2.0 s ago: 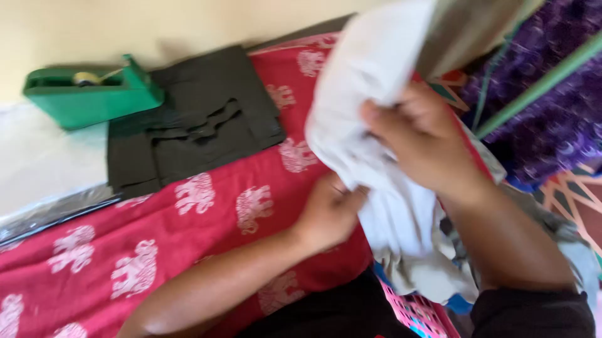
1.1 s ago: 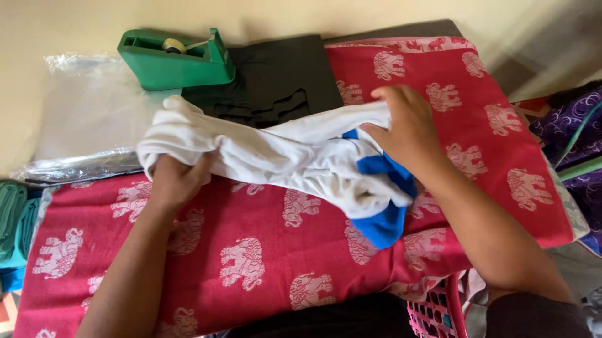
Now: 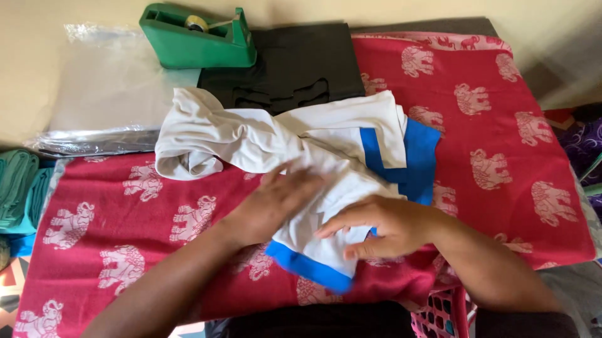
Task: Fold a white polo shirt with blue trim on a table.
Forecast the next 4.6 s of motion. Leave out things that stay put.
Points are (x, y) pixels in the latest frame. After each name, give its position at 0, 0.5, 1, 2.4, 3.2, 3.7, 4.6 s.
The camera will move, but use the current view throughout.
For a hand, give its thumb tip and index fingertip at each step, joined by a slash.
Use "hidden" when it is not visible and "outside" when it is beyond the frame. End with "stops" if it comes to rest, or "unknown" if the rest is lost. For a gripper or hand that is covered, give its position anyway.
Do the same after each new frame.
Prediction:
white polo shirt with blue trim: (301, 160) (303, 162) (299, 158) (293, 200) (280, 167) (277, 140) (272, 145)
left hand: (308, 212)/(319, 181) (303, 224)/(309, 203) (219, 195)/(236, 178) (273, 204)/(252, 224) (226, 190)/(192, 186) (191, 128)/(162, 125) (120, 170)/(129, 193)
right hand: (344, 256)/(320, 235) (381, 123)/(393, 103) (525, 85)/(531, 82) (392, 177)/(388, 188) (391, 46)/(387, 44) (395, 79)/(413, 64) (460, 165)/(450, 154)

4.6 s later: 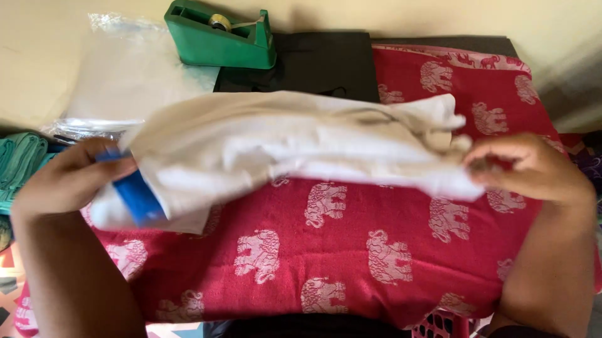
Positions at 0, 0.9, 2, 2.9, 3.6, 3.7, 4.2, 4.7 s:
white polo shirt with blue trim: (287, 148) (307, 183) (308, 164) (312, 168) (309, 171) (317, 178) (314, 192) (309, 183)
left hand: (134, 164)/(141, 187) (205, 159)/(206, 133) (187, 95)/(142, 55) (118, 201)/(117, 209) (80, 200)/(52, 174) (90, 212)/(57, 182) (121, 128)/(109, 152) (162, 82)/(155, 94)
right hand: (473, 181)/(464, 169) (484, 104)/(482, 109) (437, 93)/(459, 85) (511, 198)/(513, 189) (545, 203)/(554, 187) (536, 216)/(537, 200) (479, 151)/(487, 131) (418, 90)/(425, 75)

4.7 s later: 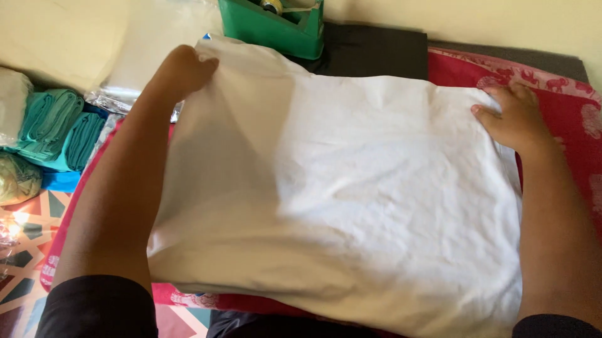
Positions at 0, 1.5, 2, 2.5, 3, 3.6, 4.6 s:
white polo shirt with blue trim: (339, 188) (390, 165) (389, 157) (394, 131) (413, 120) (407, 122) (399, 132)
left hand: (211, 63)/(201, 74) (280, 72)/(287, 42) (313, 100)/(313, 48) (273, 134)/(274, 96) (273, 128)/(275, 103) (230, 105)/(234, 94) (214, 101)/(225, 77)
right hand: (475, 108)/(486, 92) (590, 139)/(584, 146) (323, 241)/(310, 212) (481, 136)/(492, 122) (330, 111)/(336, 70) (341, 95)/(346, 90) (387, 74)/(382, 70)

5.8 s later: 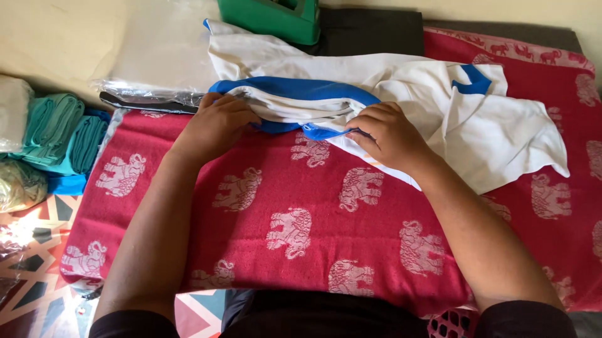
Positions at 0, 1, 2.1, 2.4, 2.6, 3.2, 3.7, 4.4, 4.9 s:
white polo shirt with blue trim: (395, 99) (389, 111) stops
left hand: (244, 126)/(254, 120) (297, 141)/(282, 124) (296, 132)/(295, 123) (298, 140)/(300, 132) (298, 136)/(298, 127) (309, 129)/(306, 127) (309, 138)/(311, 128) (312, 145)/(310, 132) (308, 139)/(309, 128)
right hand: (349, 136)/(347, 128) (330, 154)/(329, 149) (327, 133)/(319, 127) (326, 134)/(321, 129) (329, 133)/(323, 128) (319, 136)/(312, 135) (324, 134)/(321, 127) stops

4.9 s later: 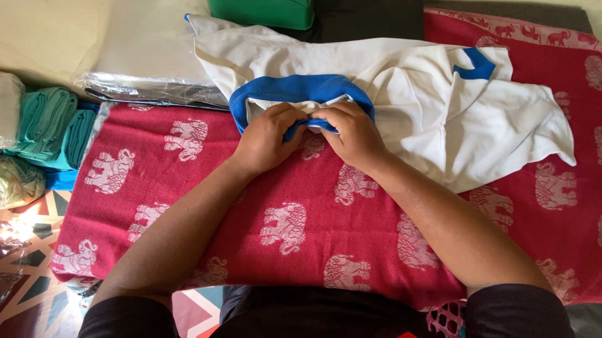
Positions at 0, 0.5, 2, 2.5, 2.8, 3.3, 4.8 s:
white polo shirt with blue trim: (390, 98) (391, 97) (391, 98) (385, 89) (378, 79) (388, 99) (387, 100)
left hand: (304, 128)/(305, 117) (303, 125)/(305, 116) (304, 139)/(306, 126) (271, 148)/(274, 139) (265, 136)/(265, 135) (297, 141)/(300, 133) (303, 140)/(298, 144)
right hand: (320, 120)/(313, 115) (317, 122)/(311, 116) (317, 124)/(316, 115) (344, 134)/(347, 128) (360, 120)/(357, 115) (305, 141)/(303, 140) (312, 129)/(310, 127)

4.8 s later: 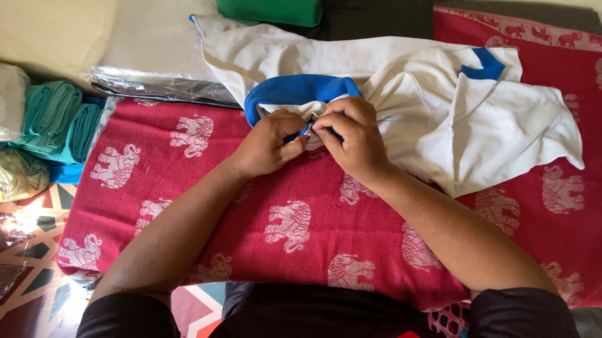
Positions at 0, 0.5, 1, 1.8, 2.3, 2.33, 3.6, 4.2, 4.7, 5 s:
white polo shirt with blue trim: (395, 98) (396, 98) (398, 96) (399, 98) (397, 97) (397, 97) (402, 97) (411, 97) (402, 94) (414, 98)
left hand: (309, 138)/(304, 142) (304, 128)/(304, 134) (306, 131)/(303, 142) (309, 135)/(307, 139) (309, 131)/(308, 134) (309, 131)/(308, 134) (308, 150)/(303, 144) (273, 103)/(278, 91) (272, 119)/(269, 87) (257, 103)/(254, 95)
right hand: (318, 127)/(316, 125) (319, 123)/(312, 122) (314, 128)/(308, 129) (315, 128)/(311, 125) (312, 132)/(310, 126) (312, 131)/(310, 126) (328, 125)/(320, 105) (339, 111)/(344, 98) (323, 118)/(324, 85) (334, 108)/(359, 119)

